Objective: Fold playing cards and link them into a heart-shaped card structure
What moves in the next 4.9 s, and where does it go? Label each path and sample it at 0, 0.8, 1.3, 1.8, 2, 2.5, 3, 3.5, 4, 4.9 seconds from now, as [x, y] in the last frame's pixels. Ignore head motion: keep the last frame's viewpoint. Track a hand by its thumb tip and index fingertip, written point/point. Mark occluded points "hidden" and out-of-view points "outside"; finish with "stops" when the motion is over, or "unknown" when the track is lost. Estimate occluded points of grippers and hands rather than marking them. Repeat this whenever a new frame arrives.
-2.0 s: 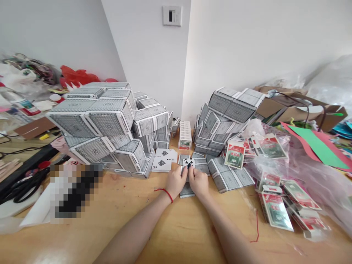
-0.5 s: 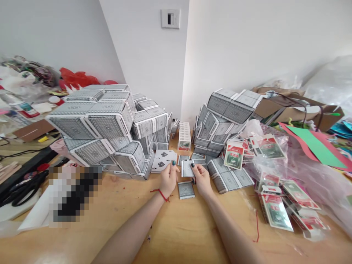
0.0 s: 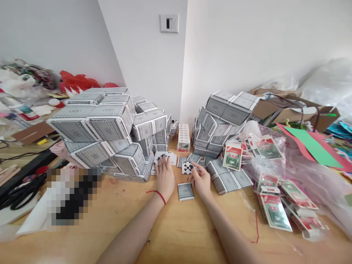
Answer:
ace of spades card: [162, 165] [168, 164] [187, 176] [184, 168] [183, 170] [183, 172] [183, 174] [183, 173] [186, 173] [187, 166]
red jack face card: hidden hidden hidden hidden hidden [167, 161] [165, 164] [170, 164] [181, 174] [185, 172]
left hand: [170, 170]/[171, 158] [177, 173]/[184, 164] [190, 187]/[195, 176] [173, 164]/[172, 156] [174, 166]/[172, 158] [172, 167]/[174, 160] [174, 170]/[172, 161] [176, 170]/[178, 165] [189, 186]/[191, 186] [178, 173]/[178, 163]
right hand: [193, 168]/[193, 162] [191, 168]/[185, 173] [190, 170]/[189, 172] [189, 169]/[188, 169] [188, 169]/[187, 170] [188, 171]/[187, 172] [188, 172]/[188, 173] [188, 172]/[188, 171] [191, 172]/[190, 171] [190, 174]/[191, 162]

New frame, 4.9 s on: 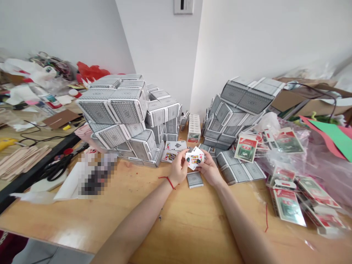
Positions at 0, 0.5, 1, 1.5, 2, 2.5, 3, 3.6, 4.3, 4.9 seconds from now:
ace of spades card: [196, 155] [194, 156] [193, 155] [198, 156] [199, 154] [199, 154] [200, 154] [202, 154] [204, 156] [203, 157]
left hand: [187, 160]/[188, 151] [185, 156]/[186, 150] [186, 156]/[182, 163] [185, 156]/[185, 160] [187, 156]/[187, 157] [186, 156]/[187, 154] [187, 156]/[187, 154] [187, 158]/[191, 161] [196, 161]/[198, 158] [193, 160]/[194, 163]
right hand: [199, 162]/[201, 151] [199, 159]/[199, 157] [197, 161]/[196, 157] [197, 161]/[195, 155] [198, 159]/[195, 155] [199, 159]/[195, 157] [198, 159]/[195, 157] [200, 159]/[197, 156] [201, 158]/[200, 158] [201, 160]/[199, 160]

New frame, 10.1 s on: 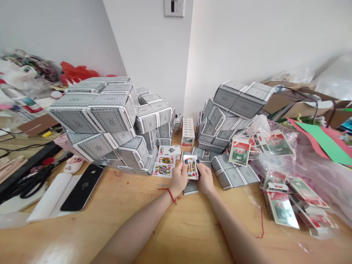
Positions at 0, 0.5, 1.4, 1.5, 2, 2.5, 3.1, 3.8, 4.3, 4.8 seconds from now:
left hand: [186, 164]/[185, 172] [180, 162]/[181, 170] [181, 164]/[182, 171] [181, 164]/[182, 172] [185, 165]/[186, 172] [184, 166]/[188, 161] [185, 166]/[190, 167] [188, 165]/[192, 161] [189, 166]/[192, 164] [190, 165]/[186, 160]
right hand: [197, 164]/[196, 171] [192, 168]/[188, 173] [189, 168]/[192, 176] [189, 168]/[192, 176] [195, 165]/[194, 162] [196, 165]/[195, 163] [196, 165]/[195, 164] [193, 167]/[193, 165] [191, 168]/[192, 168] [198, 162]/[199, 163]

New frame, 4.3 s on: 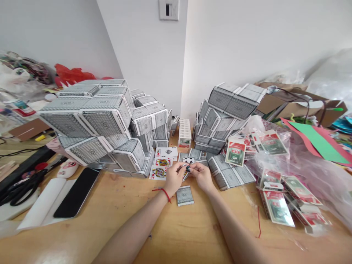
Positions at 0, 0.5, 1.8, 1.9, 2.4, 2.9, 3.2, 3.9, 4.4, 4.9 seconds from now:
red jack face card: [186, 171] [188, 164] [187, 163] [187, 162] [186, 164] [186, 168] [185, 171] [184, 177] [182, 174] [183, 171]
left hand: [186, 167]/[189, 166] [187, 166]/[183, 162] [183, 166]/[185, 163] [185, 167]/[187, 168] [180, 165]/[183, 158] [180, 165]/[184, 161] [180, 166]/[184, 163] [183, 168]/[184, 170] [180, 165]/[182, 167] [184, 166]/[185, 165]
right hand: [188, 169]/[189, 170] [195, 164]/[196, 164] [191, 167]/[194, 166] [192, 167]/[195, 167] [186, 169]/[186, 168] [190, 167]/[188, 164] [189, 168]/[189, 166] [187, 170]/[184, 180] [187, 170]/[185, 176] [184, 172]/[181, 171]

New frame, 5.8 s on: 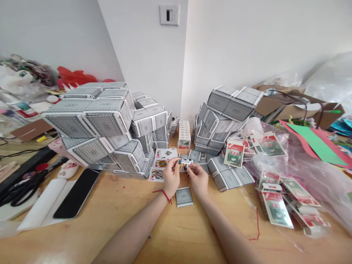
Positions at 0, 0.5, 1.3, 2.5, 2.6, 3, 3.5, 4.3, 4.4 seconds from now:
left hand: [179, 164]/[180, 159] [178, 166]/[180, 157] [179, 165]/[182, 160] [177, 165]/[177, 159] [180, 166]/[180, 161] [189, 174]/[189, 175] [188, 174]/[186, 159] [185, 174]/[188, 159] [185, 175]/[188, 159]
right hand: [188, 168]/[189, 166] [189, 168]/[188, 165] [191, 167]/[186, 164] [197, 165]/[195, 158] [199, 165]/[198, 156] [195, 166]/[195, 157] [195, 165]/[194, 157] [189, 169]/[190, 159] [189, 170]/[191, 160]

